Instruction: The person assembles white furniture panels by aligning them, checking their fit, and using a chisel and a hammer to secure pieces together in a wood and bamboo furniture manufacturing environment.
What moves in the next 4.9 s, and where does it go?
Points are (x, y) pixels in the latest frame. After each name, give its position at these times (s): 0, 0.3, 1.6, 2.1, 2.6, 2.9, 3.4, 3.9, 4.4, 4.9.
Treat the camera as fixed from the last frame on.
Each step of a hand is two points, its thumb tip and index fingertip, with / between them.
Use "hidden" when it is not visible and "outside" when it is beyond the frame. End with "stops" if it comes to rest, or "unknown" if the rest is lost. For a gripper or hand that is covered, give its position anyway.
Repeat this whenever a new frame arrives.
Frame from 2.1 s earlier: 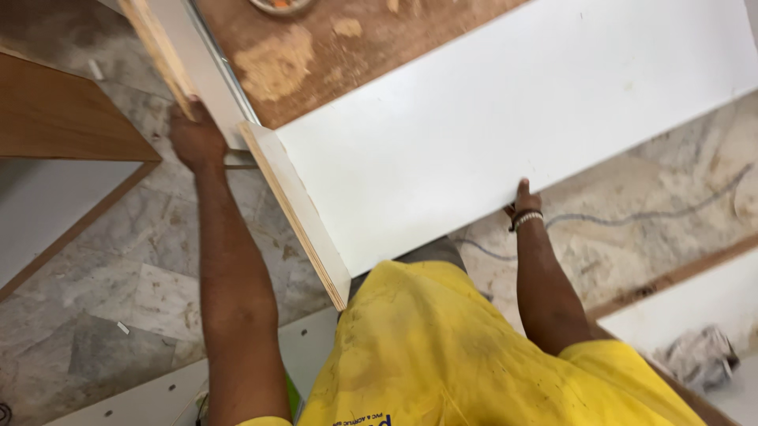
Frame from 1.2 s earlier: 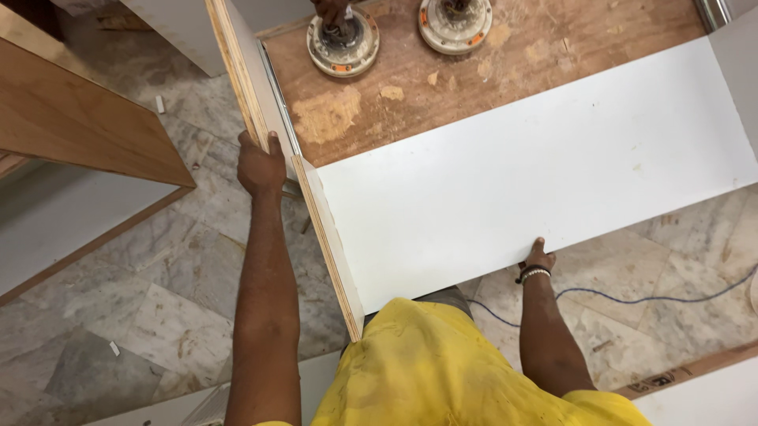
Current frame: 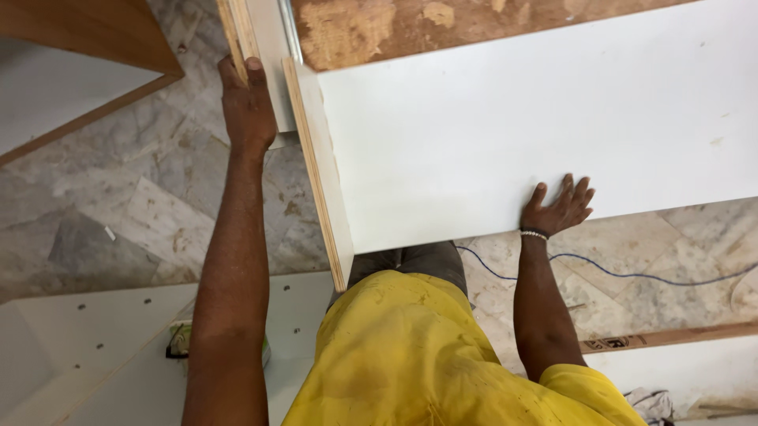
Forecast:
white U-shaped sliding drawer: (557, 128) (538, 52) hidden outside outside (541, 4) outside (588, 11) (563, 87) (562, 101)
left hand: (255, 60)/(246, 57) (252, 66)/(241, 53) (279, 60)/(245, 50) (289, 68)/(252, 58) (274, 73)/(250, 80) (246, 105)/(217, 102) (564, 79)/(526, 24) (585, 84)/(553, 36) (463, 201)/(452, 204) (463, 195)/(456, 190)
right hand: (541, 181)/(568, 175) (544, 98)/(569, 94) unknown

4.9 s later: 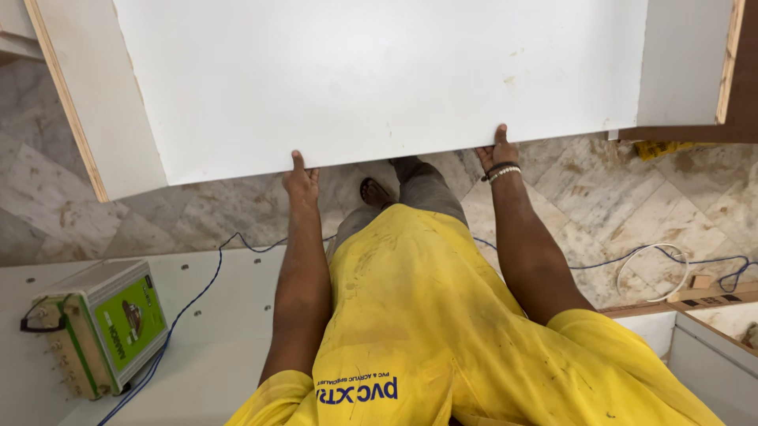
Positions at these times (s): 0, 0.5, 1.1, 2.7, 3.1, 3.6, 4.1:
white U-shaped sliding drawer: (391, 65) (394, 111) (386, 21) outside (397, 59) (403, 111) (414, 118)
left hand: (296, 153)/(298, 151) (305, 198)/(307, 198) (288, 106)/(297, 126) outside (355, 4)/outside (369, 95)/(335, 53) (354, 209)/(349, 164)
right hand: (504, 124)/(491, 128) (504, 168)/(491, 171) (500, 78)/(488, 108) outside outside (428, 83)/(443, 31) (456, 208)/(453, 158)

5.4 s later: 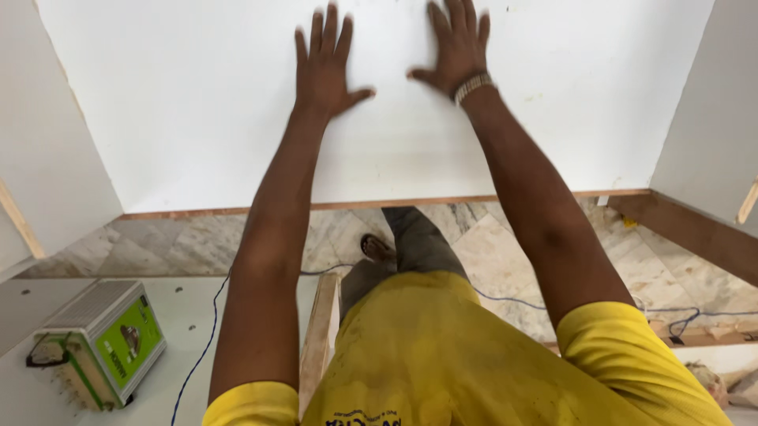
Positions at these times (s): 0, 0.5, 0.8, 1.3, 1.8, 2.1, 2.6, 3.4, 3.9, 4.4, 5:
white U-shaped sliding drawer: (385, 77) (424, 104) (409, 171) (406, 258) (414, 261) (411, 233) (405, 123) (373, 102) (387, 169) (405, 206) (392, 199)
left hand: (374, 92)/(346, 15) (391, 46)/outside (387, 135)/(364, 71) (390, 229)/(370, 181) (377, 337)/(358, 301) (349, 303)/(363, 281) (374, 228)/(354, 161) (370, 227)/(355, 157) (330, 276)/(315, 262) (273, 265)/(285, 264) (265, 265)/(270, 258)
right hand: (408, 75)/(433, 2) (397, 35)/outside (392, 124)/(417, 65) (397, 214)/(419, 171) (414, 341)/(422, 296) (425, 320)/(422, 272) (432, 225)/(430, 158) (383, 24)/outside (393, 109)/(426, 68) (474, 279)/(491, 278) (468, 257)/(459, 256)

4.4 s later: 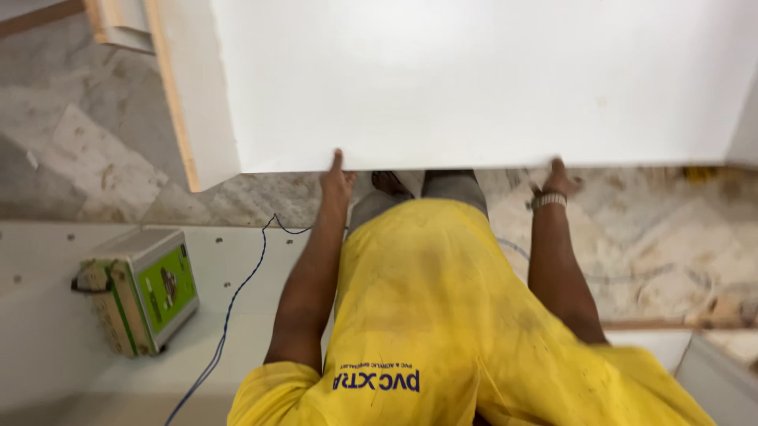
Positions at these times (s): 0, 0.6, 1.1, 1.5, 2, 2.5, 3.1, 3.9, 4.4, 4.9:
white U-shaped sliding drawer: (486, 71) (472, 66) (477, 54) outside outside outside outside outside outside outside
plywood cabinet with drawer runners: (118, 18) (118, 18) (118, 18) (118, 18) (118, 18) (118, 18) (118, 18) (118, 18) outside outside
left hand: (339, 147)/(348, 156) (332, 143)/(334, 145) (336, 138)/(339, 163) (330, 42)/(335, 75) (330, 49)/(333, 77) (301, 123)/(302, 142) (112, 166)/(133, 174) outside outside outside
right hand: (557, 157)/(572, 166) (549, 138)/(535, 144) (551, 134)/(535, 155) (560, 41)/(543, 68) (539, 45)/(530, 73) (319, 40)/(327, 10) (153, 13)/outside outside outside outside/(93, 5)

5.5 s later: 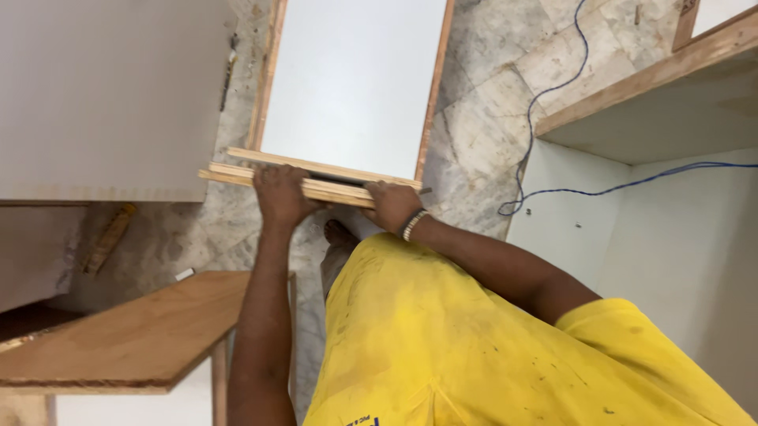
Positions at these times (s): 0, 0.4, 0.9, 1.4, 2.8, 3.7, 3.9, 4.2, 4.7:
white U-shaped sliding drawer: (355, 65) (355, 78) (369, 122) (400, 162) hidden hidden hidden (390, 143) (390, 143)
plywood cabinet with drawer runners: (326, 195) (334, 200) (362, 254) (347, 303) (377, 322) stops
white U-shaped sliding drawer: (136, 408) (136, 408) (136, 408) (136, 408) outside outside outside outside outside
left hand: (332, 206)/(305, 178) (333, 198)/(298, 168) (367, 250)/(333, 211) (336, 380)/(308, 362) outside outside outside outside outside
right hand: (363, 212)/(370, 188) (363, 202)/(373, 181) (399, 252)/(415, 234) (405, 302)/(422, 287) outside outside outside outside outside

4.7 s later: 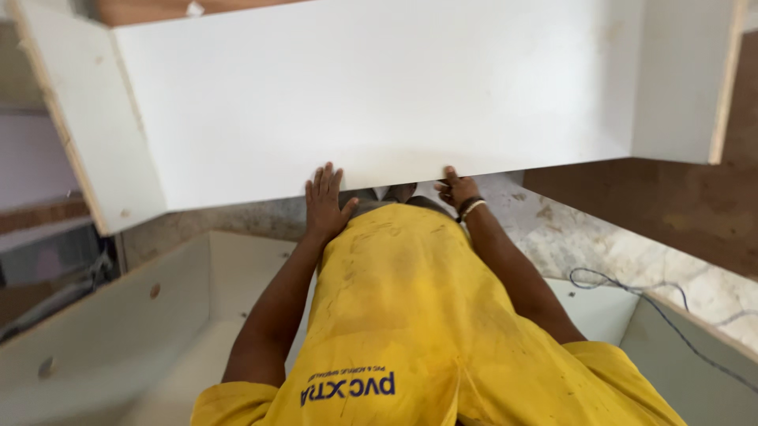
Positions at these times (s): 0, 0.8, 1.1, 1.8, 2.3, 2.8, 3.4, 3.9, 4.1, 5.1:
white U-shaped sliding drawer: (391, 95) (387, 82) (381, 85) (381, 19) outside outside outside outside outside hidden
left hand: (355, 197)/(333, 170) (295, 177)/(297, 183) (288, 174)/(290, 178) (289, 101)/(295, 118) (344, 116)/(334, 119) (368, 179)/(349, 176) (706, 232)/(716, 220) outside outside (750, 154)/(742, 137)
right hand: (448, 164)/(444, 174) (481, 152)/(473, 158) (481, 150)/(469, 159) (479, 83)/(478, 88) (396, 102)/(405, 86) (541, 260)/(540, 268) (741, 229)/outside outside/(753, 233) (756, 194)/outside outside

